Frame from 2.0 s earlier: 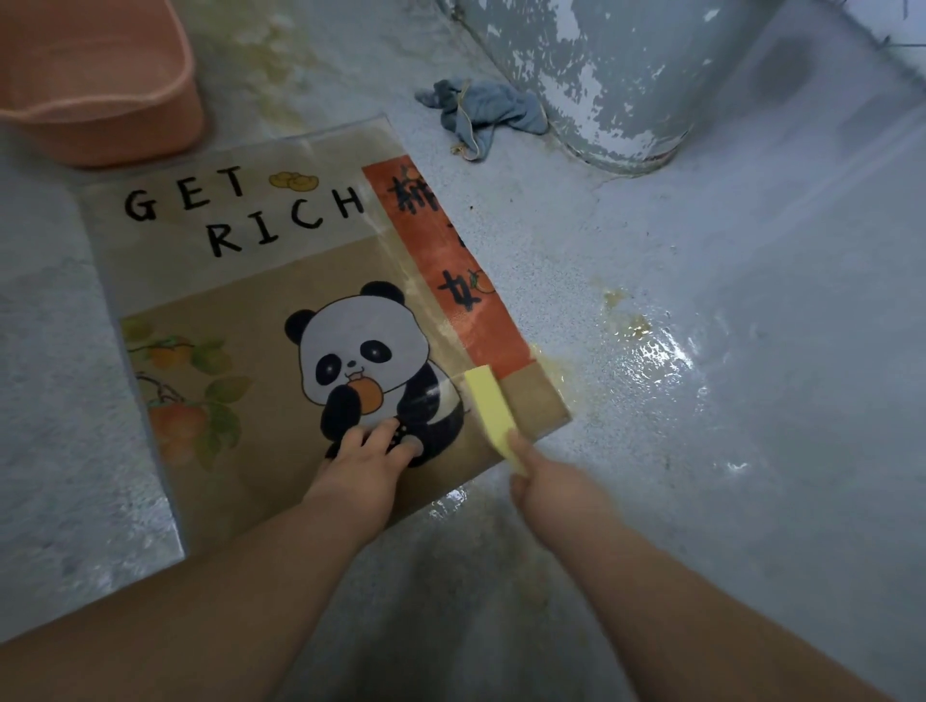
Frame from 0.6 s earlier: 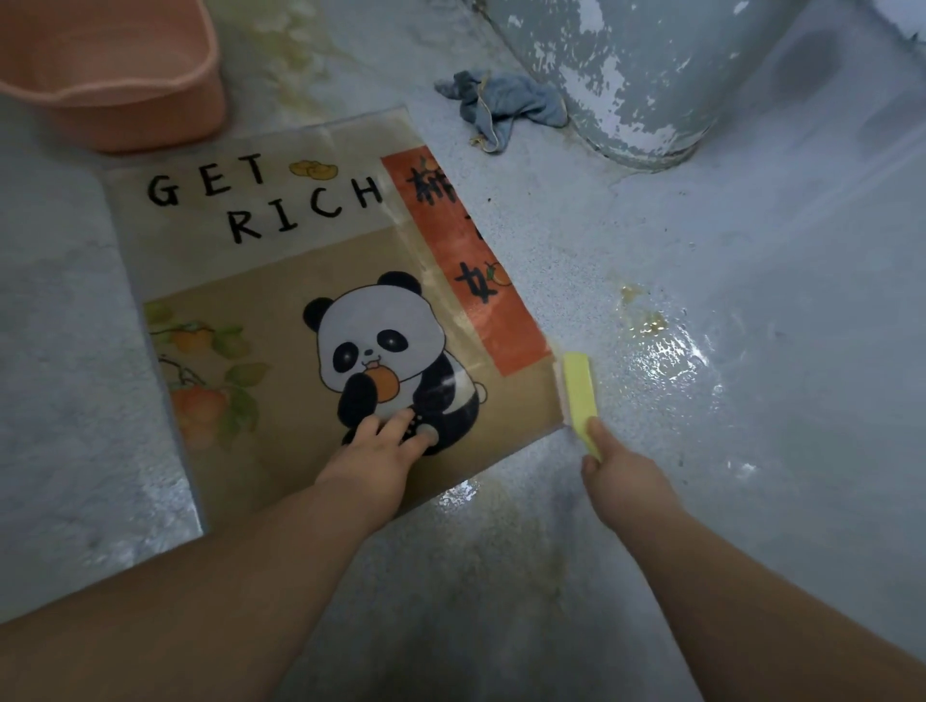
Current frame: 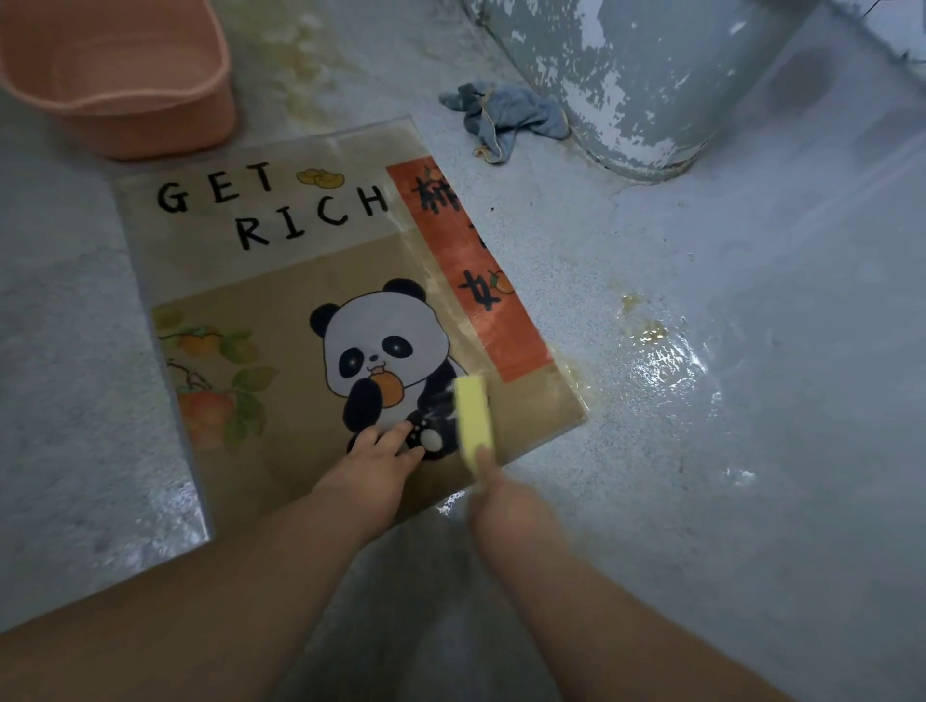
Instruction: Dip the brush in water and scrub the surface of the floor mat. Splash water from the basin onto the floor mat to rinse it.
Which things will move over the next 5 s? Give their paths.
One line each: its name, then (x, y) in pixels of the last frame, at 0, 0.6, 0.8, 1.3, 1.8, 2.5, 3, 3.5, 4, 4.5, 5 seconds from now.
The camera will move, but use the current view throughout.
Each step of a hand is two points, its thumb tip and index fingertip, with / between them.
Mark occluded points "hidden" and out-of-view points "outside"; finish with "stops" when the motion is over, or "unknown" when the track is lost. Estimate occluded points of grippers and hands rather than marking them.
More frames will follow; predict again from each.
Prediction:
yellow scrub brush: (476, 437) (435, 475) (484, 451) (352, 513) (342, 518) (298, 435) (105, 365) (137, 374) (73, 303) (56, 316) (38, 330)
pink plastic basin: (123, 72) (123, 72) (123, 72) (123, 72) (123, 72) (123, 72) (123, 72) (123, 72) (123, 72) (147, 72) (169, 113)
left hand: (380, 476)/(423, 431) (336, 453)/(353, 420) (324, 461)/(332, 433) unknown
right hand: (479, 490)/(486, 448) (445, 535)/(440, 479) (474, 506)/(479, 455) (339, 596)/(334, 531) (343, 605)/(320, 540) (253, 492)/(272, 426) (42, 379)/(54, 335) (45, 277)/(64, 253) (106, 157)/(145, 143) (155, 72)/(162, 82) (249, 153)/(237, 143)

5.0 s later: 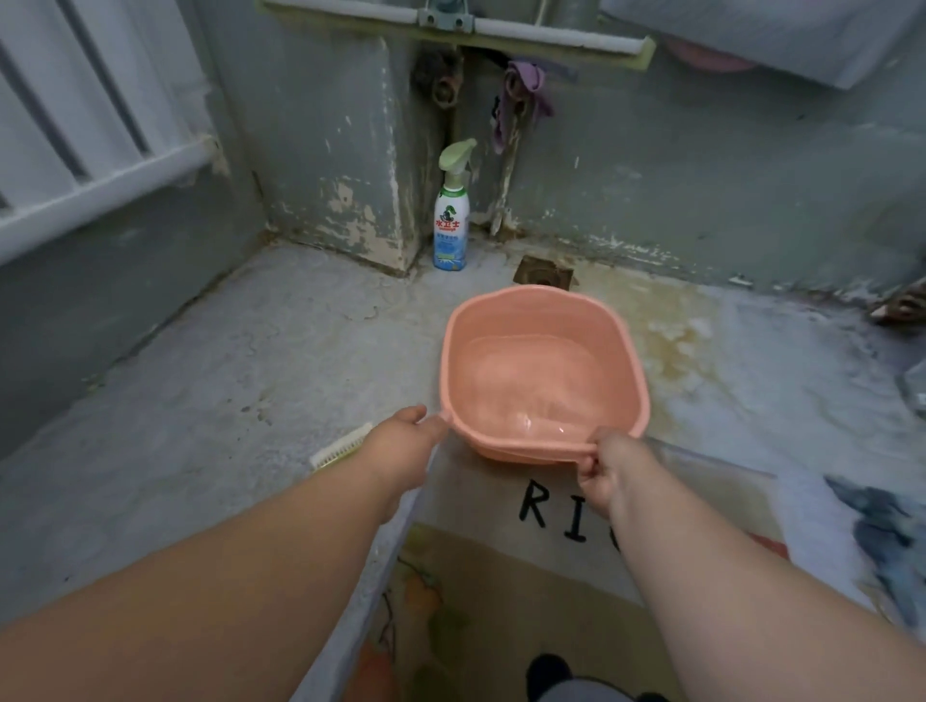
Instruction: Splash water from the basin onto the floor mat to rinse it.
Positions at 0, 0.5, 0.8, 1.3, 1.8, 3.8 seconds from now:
pink plastic basin: (543, 376) (539, 476) (520, 588) outside outside outside
left hand: (446, 411)/(421, 406) (433, 417)/(401, 392) (432, 447)/(431, 412) (393, 518)/(432, 461) outside/(348, 641) outside
right hand: (586, 448)/(583, 438) (664, 536)/(666, 524) (697, 629)/(683, 610) outside outside outside

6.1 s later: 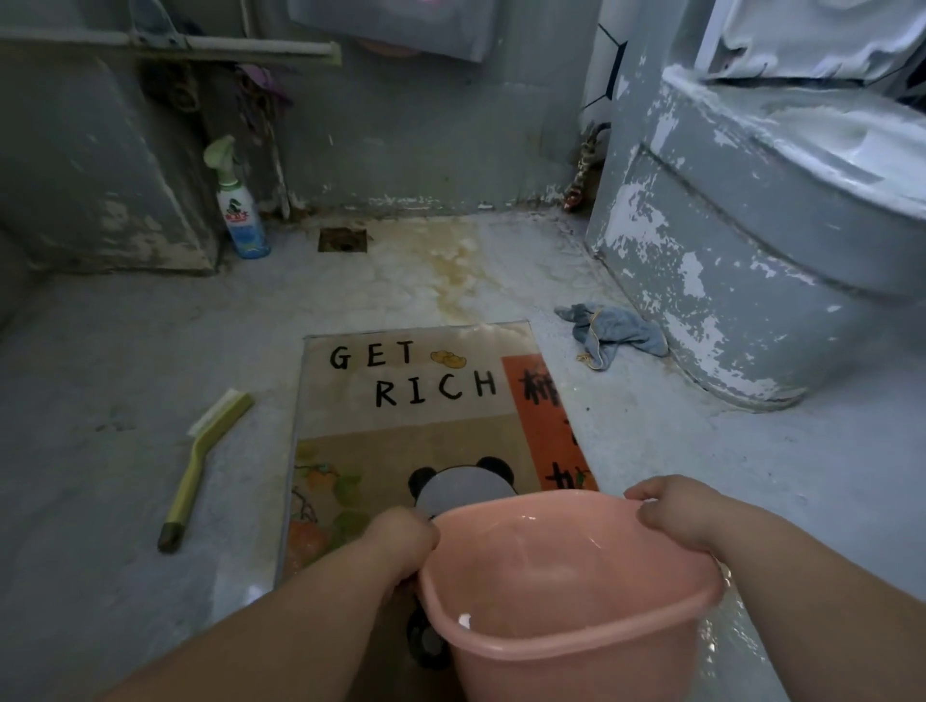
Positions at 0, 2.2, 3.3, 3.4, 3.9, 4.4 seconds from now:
pink plastic basin: (570, 596) (387, 533) (504, 463) (521, 432) (442, 450) (256, 424)
left hand: (420, 533)/(433, 541) (262, 464)/(257, 461) (389, 419)/(392, 419) (401, 380)/(406, 382) (323, 437)/(346, 426) (122, 419)/(147, 394)
right hand: (649, 511)/(629, 494) (480, 458)/(484, 451) (588, 394)/(589, 400) (608, 365)/(609, 367) (536, 397)/(529, 373) (356, 388)/(360, 358)

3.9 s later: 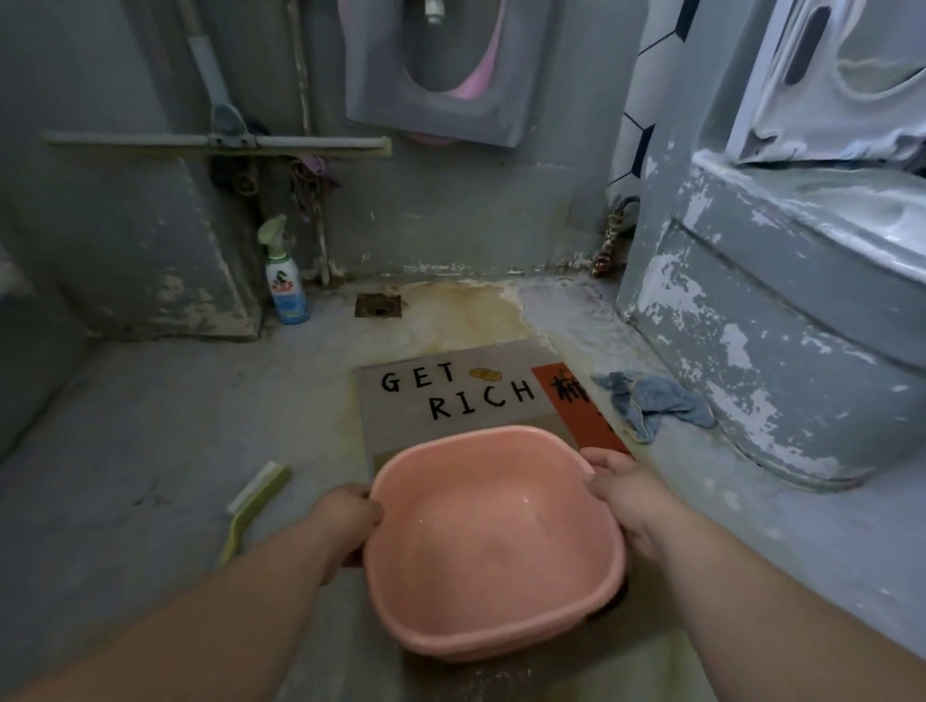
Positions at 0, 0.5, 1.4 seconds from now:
pink plastic basin: (495, 540) (303, 506) (97, 549)
left hand: (371, 522)/(393, 510) (172, 500)/(196, 471) outside
right hand: (593, 483)/(583, 455) (407, 470)/(408, 436) (186, 545)/(229, 478)

